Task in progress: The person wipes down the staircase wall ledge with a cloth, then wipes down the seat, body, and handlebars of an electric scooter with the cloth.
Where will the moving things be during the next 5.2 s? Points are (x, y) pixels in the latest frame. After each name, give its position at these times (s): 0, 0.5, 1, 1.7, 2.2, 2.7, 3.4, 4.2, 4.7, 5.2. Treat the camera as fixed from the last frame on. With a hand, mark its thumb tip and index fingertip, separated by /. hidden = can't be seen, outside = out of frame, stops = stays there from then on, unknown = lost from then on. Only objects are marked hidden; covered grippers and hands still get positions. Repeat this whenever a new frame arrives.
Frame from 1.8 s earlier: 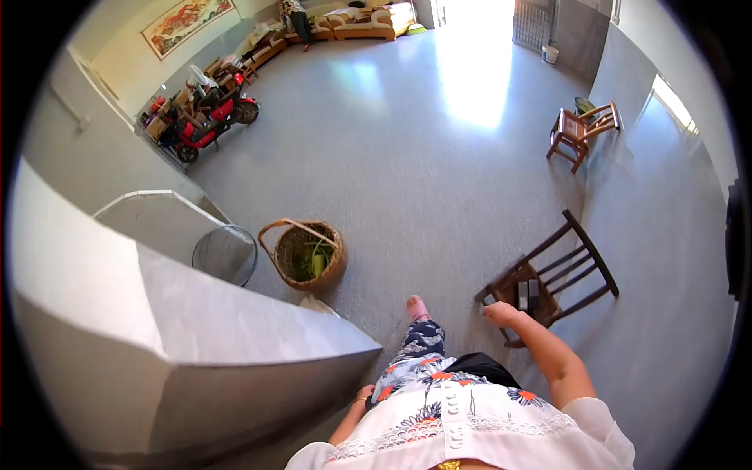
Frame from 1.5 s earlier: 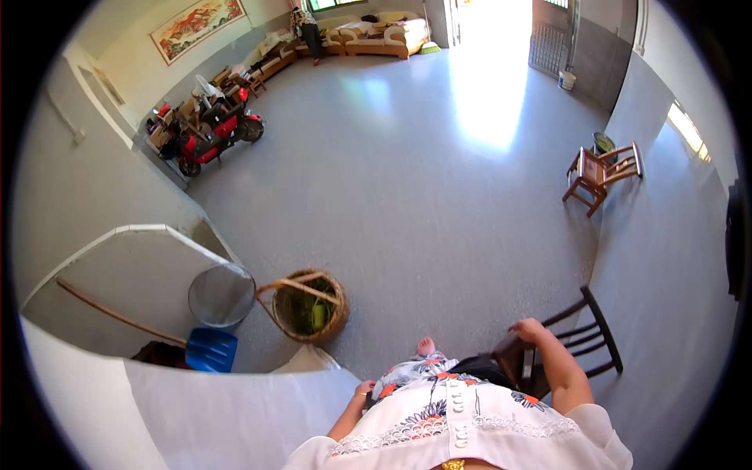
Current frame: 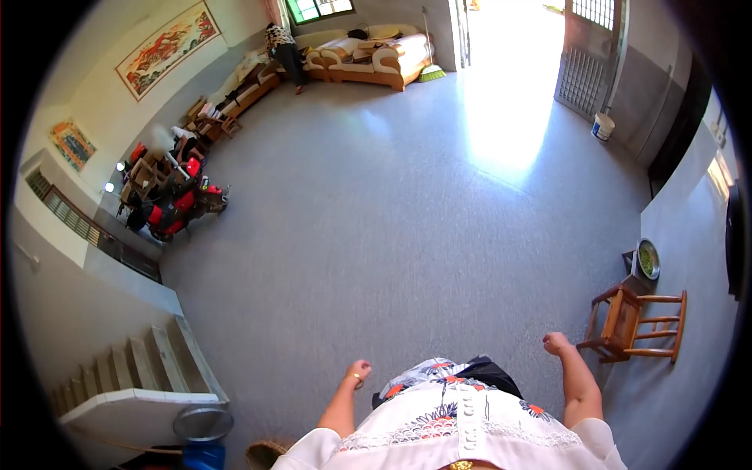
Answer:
left hand: (370, 368)/(368, 366) (392, 310)/(390, 310) (405, 260)/(402, 262) (396, 156)/(393, 158) (413, 158)/(412, 162) (390, 116)/(388, 119) (421, 109)/(421, 114) (405, 94)/(403, 97) (437, 86)/(437, 89) (422, 78)/(421, 82)
right hand: (545, 344)/(543, 341) (554, 253)/(551, 254) (512, 169)/(509, 171) (504, 128)/(503, 131) (479, 97)/(477, 100) (464, 83)/(463, 86) (425, 65)/(424, 67) (405, 60)/(403, 62) (398, 58)/(390, 56) (386, 68)/(386, 69)

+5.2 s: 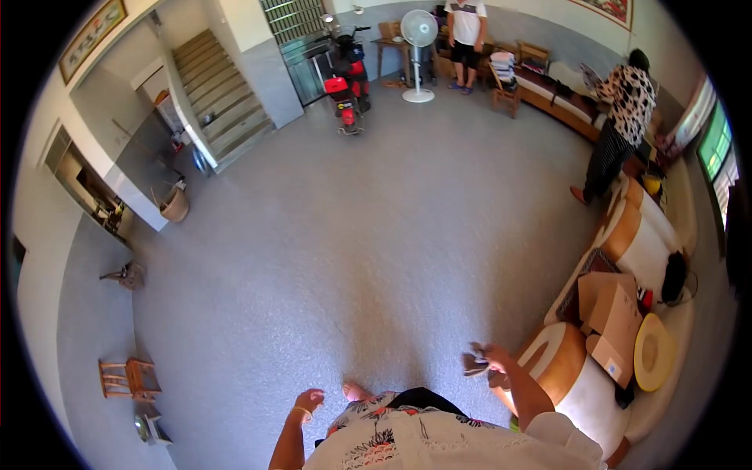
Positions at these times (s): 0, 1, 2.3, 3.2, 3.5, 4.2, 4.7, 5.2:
gray-brown cleaning cloth: (477, 361) (191, 276) (169, 189) (210, 133) (213, 117) (212, 105) (226, 86) (250, 75)
left hand: (323, 398)/(322, 393) (207, 277)/(214, 275) (180, 213)/(191, 211) (220, 139)/(224, 142) (218, 129)/(223, 129) (217, 118)/(221, 119) (231, 97)/(236, 96) (237, 90)/(234, 86)
right hand: (482, 355)/(479, 356) (207, 277)/(212, 279) (178, 212)/(181, 217) (230, 146)/(235, 152) (224, 127)/(229, 128) (222, 111)/(224, 108) (230, 94)/(234, 92) (258, 75)/(261, 76)

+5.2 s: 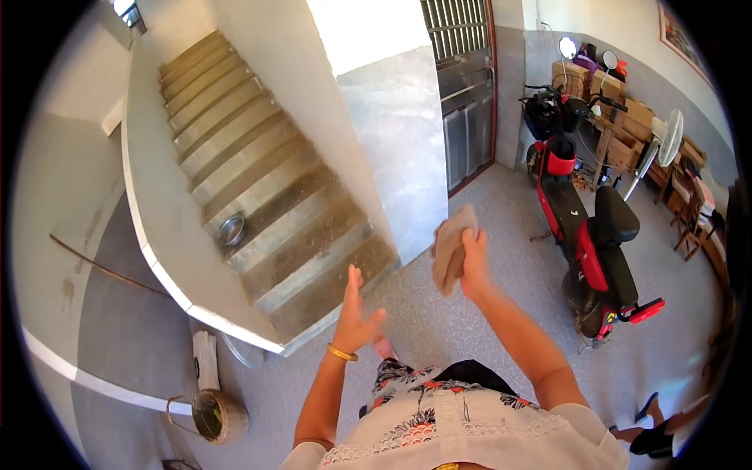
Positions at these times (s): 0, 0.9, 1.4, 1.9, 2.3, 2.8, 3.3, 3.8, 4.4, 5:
gray-brown cleaning cloth: (452, 248) (358, 102) (424, 73) (409, 77) (444, 93) (431, 67) (423, 164) (404, 88) (372, 141) (402, 177)
left hand: (387, 312)/(353, 270) (334, 101)/(322, 87) (347, 95)/(319, 81) (340, 97)/(314, 84) (338, 95)/(311, 84) (338, 94)/(312, 83) (338, 96)/(313, 84) (339, 97)/(318, 85) (339, 90)/(331, 73) (339, 87)/(331, 69)
right hand: (463, 231)/(461, 227) (351, 109)/(364, 96) (430, 61)/(435, 62) (406, 81)/(417, 73) (444, 92)/(451, 91) (427, 67)/(439, 64) (423, 158)/(427, 165) (399, 91)/(410, 89) (374, 138)/(383, 138) (411, 170)/(419, 168)

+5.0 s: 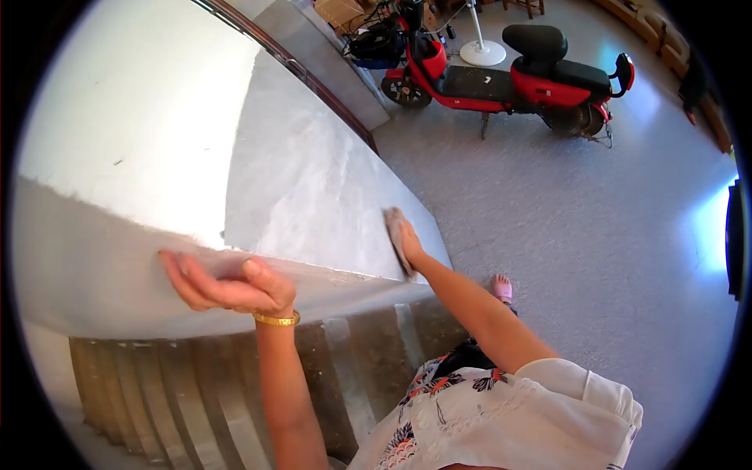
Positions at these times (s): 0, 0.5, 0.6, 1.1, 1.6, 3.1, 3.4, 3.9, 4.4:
gray-brown cleaning cloth: (397, 237) (383, 215) (381, 202) (424, 278) (297, 121) (389, 170) (410, 204) (356, 134) (262, 149)
right hand: (398, 220)/(394, 209) (383, 206)/(382, 198) (383, 191)/(379, 186) (420, 258)/(418, 259) (303, 123)/(295, 110) (389, 162)/(389, 166) (409, 193)/(410, 199) (355, 130)/(355, 128) (271, 163)/(263, 134)

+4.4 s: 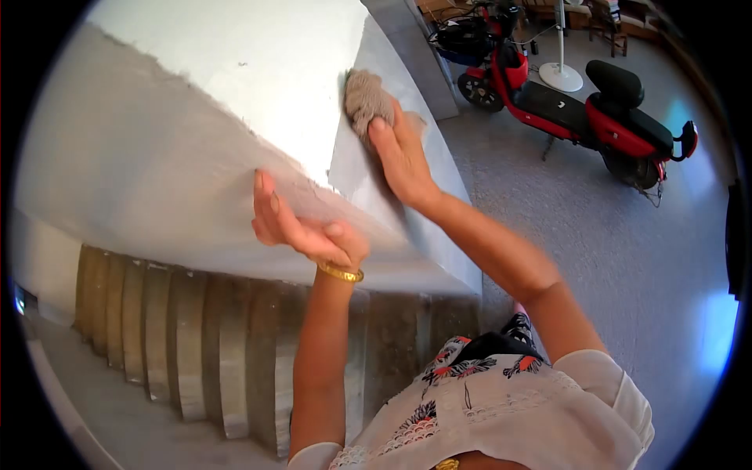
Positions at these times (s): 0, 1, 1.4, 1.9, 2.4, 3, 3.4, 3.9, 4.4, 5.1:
gray-brown cleaning cloth: (369, 106) (384, 166) (384, 61) (430, 126) (426, 197) (383, 32) (391, 81) (391, 166) (380, 39) (392, 175)
left hand: (335, 221)/(268, 192) (334, 212)/(280, 185) (341, 222)/(275, 205) (334, 217)/(268, 203) (336, 207)/(273, 189) (343, 219)/(279, 204) (337, 205)/(277, 186) (330, 196)/(276, 180) (334, 206)/(270, 198) (327, 203)/(270, 184)
right hand: (377, 121)/(370, 92) (395, 169)/(386, 137) (393, 48)/(388, 46) (435, 119)/(429, 109) (430, 203)/(427, 188) (388, 24)/(390, 27) (397, 84)/(395, 77) (397, 181)/(389, 140) (387, 38)/(383, 41) (396, 196)/(387, 155)

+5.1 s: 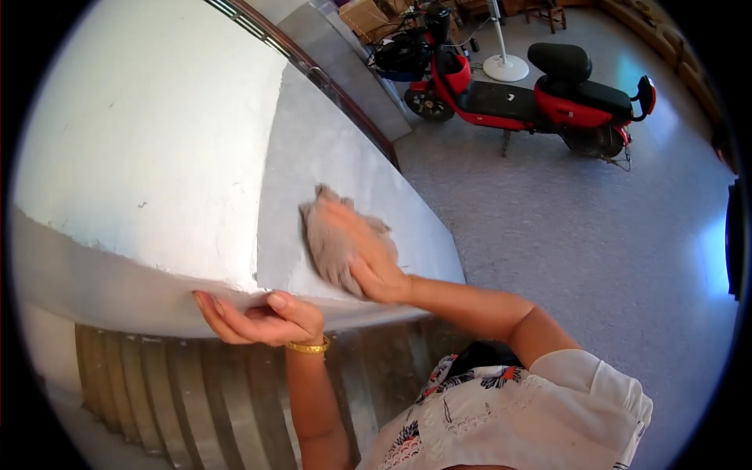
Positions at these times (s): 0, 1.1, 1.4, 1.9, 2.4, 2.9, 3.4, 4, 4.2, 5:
gray-brown cleaning cloth: (336, 240) (438, 263) (420, 222) (423, 206) (442, 269) (355, 175) (393, 232) (419, 282) (364, 259) (351, 247)
left hand: (271, 297)/(212, 295) (278, 305)/(201, 314) (260, 320)/(193, 334) unknown
right hand: (345, 260)/(327, 220) (436, 249)/(435, 251) (418, 207)/(418, 208) (425, 199)/(424, 203) (439, 253)/(439, 258) (355, 183)/(352, 174) (394, 244)/(396, 221) (418, 285)/(420, 278) (364, 278)/(364, 242) (356, 266)/(360, 228)

